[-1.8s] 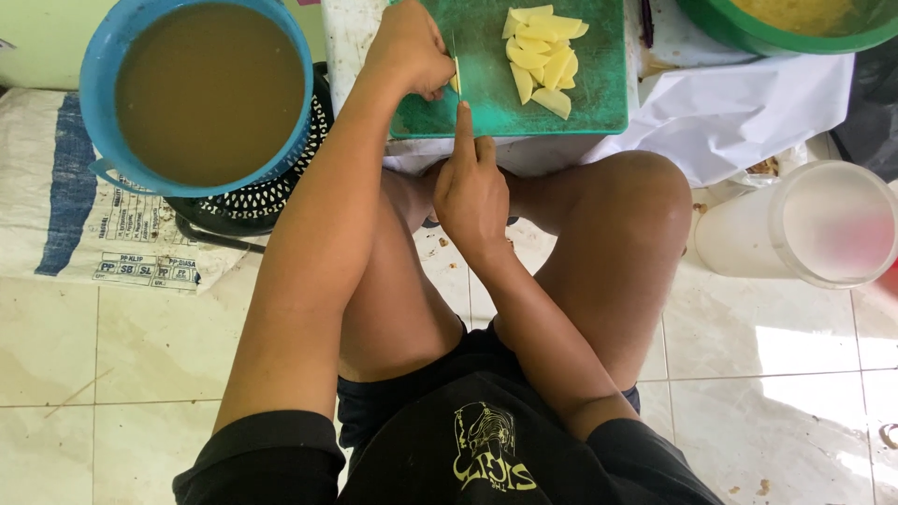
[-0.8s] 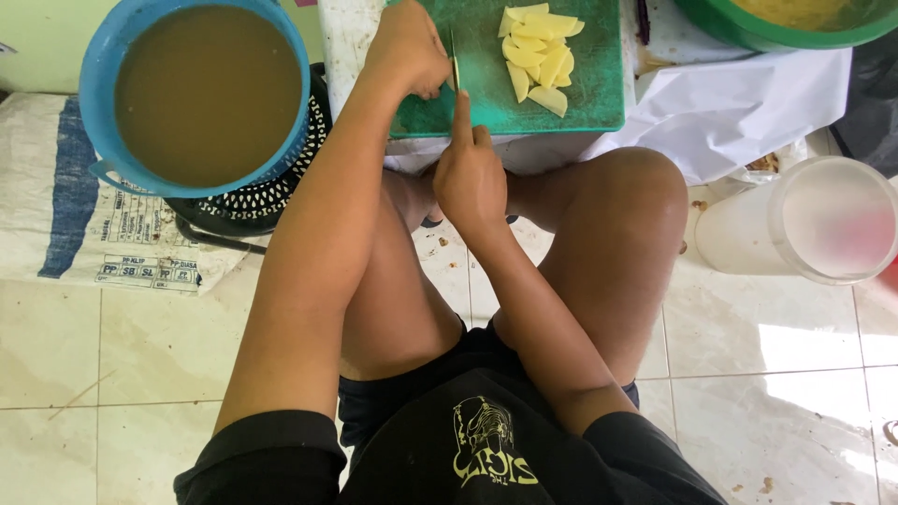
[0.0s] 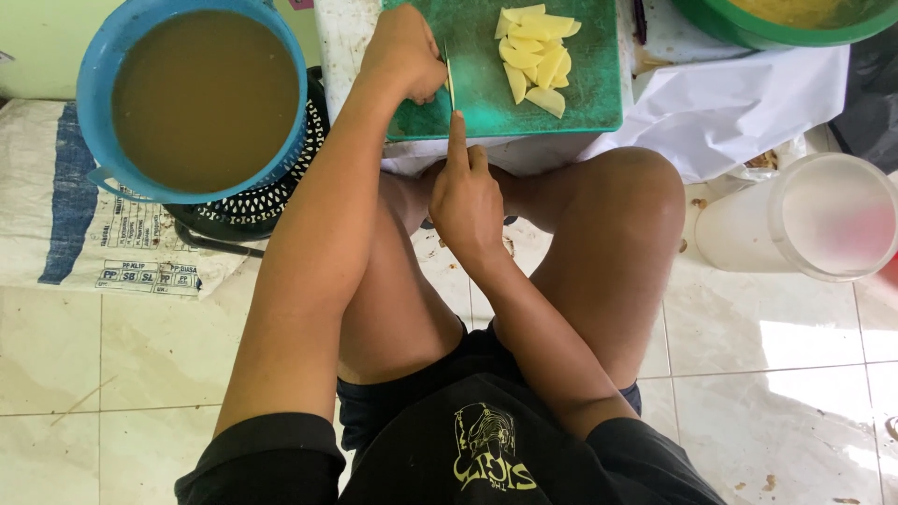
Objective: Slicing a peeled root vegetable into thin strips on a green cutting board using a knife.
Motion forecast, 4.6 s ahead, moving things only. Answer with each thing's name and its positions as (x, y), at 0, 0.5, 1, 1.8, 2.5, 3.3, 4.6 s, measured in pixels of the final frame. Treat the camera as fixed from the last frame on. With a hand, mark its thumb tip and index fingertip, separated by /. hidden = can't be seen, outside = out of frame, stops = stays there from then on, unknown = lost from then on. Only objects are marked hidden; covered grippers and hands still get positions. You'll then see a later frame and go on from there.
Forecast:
black-handled kitchen knife: (453, 104) (453, 103) (459, 119) (498, 105) (508, 104) (502, 108) (568, 79)
narrow potato slice: hidden hidden hidden (483, 38) (483, 38) (483, 38) (466, 24)
left hand: (417, 81)/(428, 76) (422, 76)/(431, 80) (416, 69)/(430, 73) (477, 64)/(460, 63) (476, 5)/outside (483, 21)/outside (420, 59)/(451, 33)
right hand: (454, 174)/(462, 117) (449, 172)/(461, 114) (461, 187)/(468, 128) (509, 160)/(499, 112) (511, 164)/(509, 118) (514, 166)/(514, 120) (626, 82)/(605, 60)

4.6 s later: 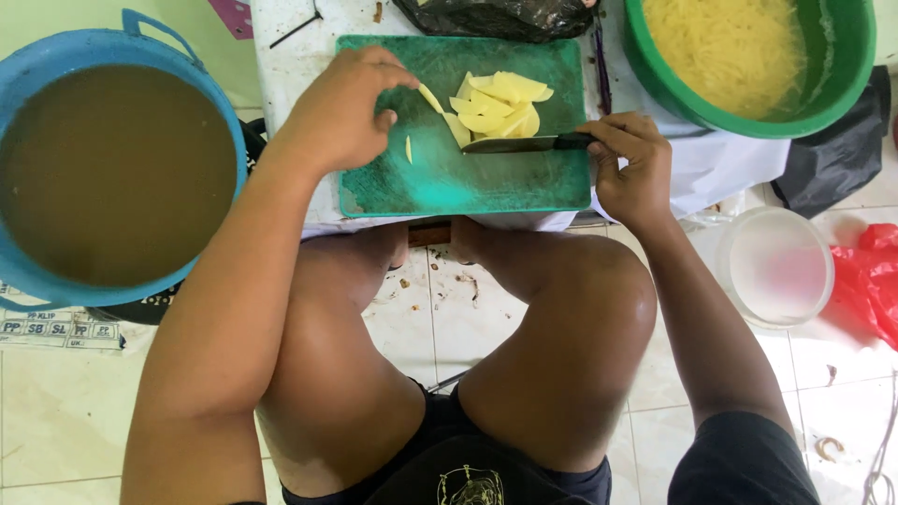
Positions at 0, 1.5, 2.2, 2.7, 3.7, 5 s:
black-handled kitchen knife: (540, 143) (503, 107) (550, 162) (533, 202) (457, 176) (481, 179)
pile of yellow potato slices: (498, 108) (482, 76) (495, 78) stops
small potato sliver: (408, 149) (408, 149) (413, 131) (429, 146) (431, 137) (431, 137)
narrow potato slice: (431, 98) (412, 82) stops
half-moon potato slice: hidden hidden hidden hidden (443, 129) (446, 111)
left hand: (378, 117)/(413, 90) (383, 90)/(401, 66) (386, 136)/(401, 139) (403, 143)/(411, 149) (413, 130)/(414, 129) (439, 124)/(431, 105)
right hand: (599, 151)/(579, 129) (560, 122)/(546, 100) (600, 194)/(598, 168) (554, 251)/(559, 224) (472, 232)/(464, 188) (495, 232)/(481, 189)

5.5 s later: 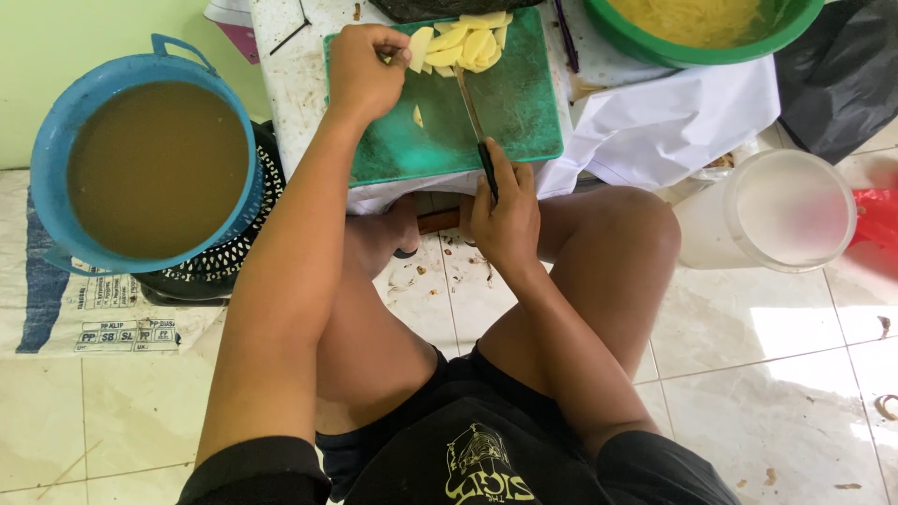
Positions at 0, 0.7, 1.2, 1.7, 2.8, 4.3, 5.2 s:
black-handled kitchen knife: (477, 132) (444, 143) (429, 142) (424, 142) (425, 145) (436, 139) (423, 139)
left hand: (401, 56)/(406, 47) (397, 118)/(402, 111) (401, 113)/(401, 111) (401, 112)/(402, 111) (402, 112)/(405, 109) (400, 111)/(402, 112) (395, 113)/(402, 112)
right hand: (484, 183)/(490, 143) (452, 198)/(451, 153) (439, 201)/(433, 153) (432, 205)/(428, 153) (434, 211)/(431, 154) (442, 203)/(440, 150) (432, 196)/(430, 147)

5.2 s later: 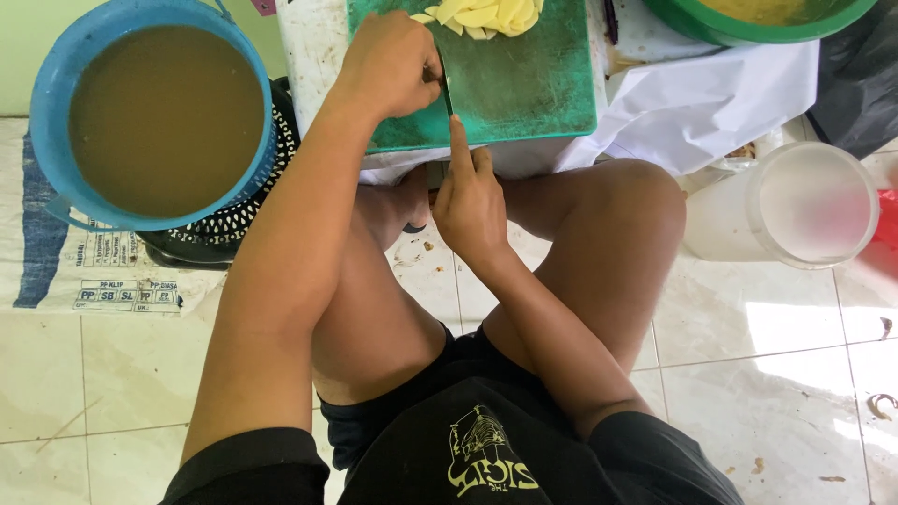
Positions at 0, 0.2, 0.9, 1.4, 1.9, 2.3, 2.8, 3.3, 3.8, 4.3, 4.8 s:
black-handled kitchen knife: (452, 111) (464, 113) (502, 120) (497, 137) (542, 110) (541, 114) (505, 127) (476, 128) (460, 126) stops
narrow potato slice: (422, 18) (422, 18) (422, 18) (422, 18) (421, 21) (422, 15) (415, 61) (456, 101) (450, 106) stops
left hand: (420, 80)/(428, 78) (418, 81)/(424, 83) (441, 85)/(453, 74) (487, 112)/(497, 89) (403, 30)/(406, 12) (394, 20)/(395, 18) (385, 62)/(390, 65) (428, 103)/(438, 100) stops
right hand: (456, 173)/(459, 120) (468, 174)/(471, 122) (507, 175)/(496, 132) (499, 183)/(489, 143) (543, 161)/(556, 110) (546, 165)/(557, 114) (514, 171)/(519, 125) (480, 179)/(484, 130) (469, 182)/(466, 135) (468, 185)/(465, 135) (470, 190)/(468, 139)

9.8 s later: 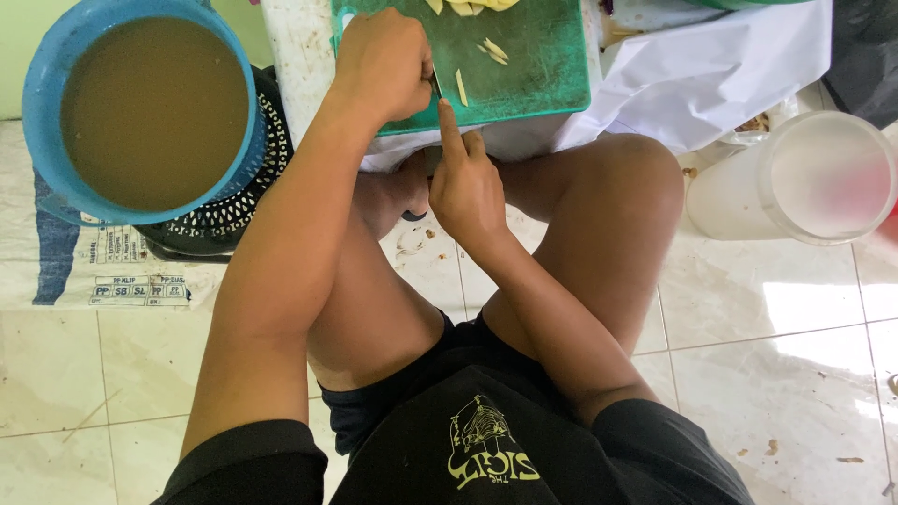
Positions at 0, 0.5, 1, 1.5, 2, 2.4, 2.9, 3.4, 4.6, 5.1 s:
black-handled kitchen knife: (441, 97) (461, 94) (481, 107) (483, 104) (499, 96) (517, 88) (513, 88) (512, 92) (449, 96) (437, 104)
narrow potato slice: (436, 84) (439, 80) (467, 79) (486, 71) stops
thin yellow potato slice: hidden hidden hidden hidden outside outside outside outside (427, 78) (428, 68)
left hand: (401, 81)/(418, 76) (400, 69)/(409, 71) (429, 78)/(438, 62) (470, 113)/(466, 83) (422, 9)/outside outside/(424, 4) outside outside (403, 80)/(411, 75) (403, 78)/(414, 71)
right hand: (453, 164)/(447, 105) (473, 155)/(469, 102) (498, 157)/(482, 110) (499, 158)/(484, 113) (516, 159)/(505, 105) (529, 151)/(523, 97) (525, 152)/(518, 100) (524, 154)/(516, 102) (472, 152)/(458, 103) (447, 171)/(445, 113)

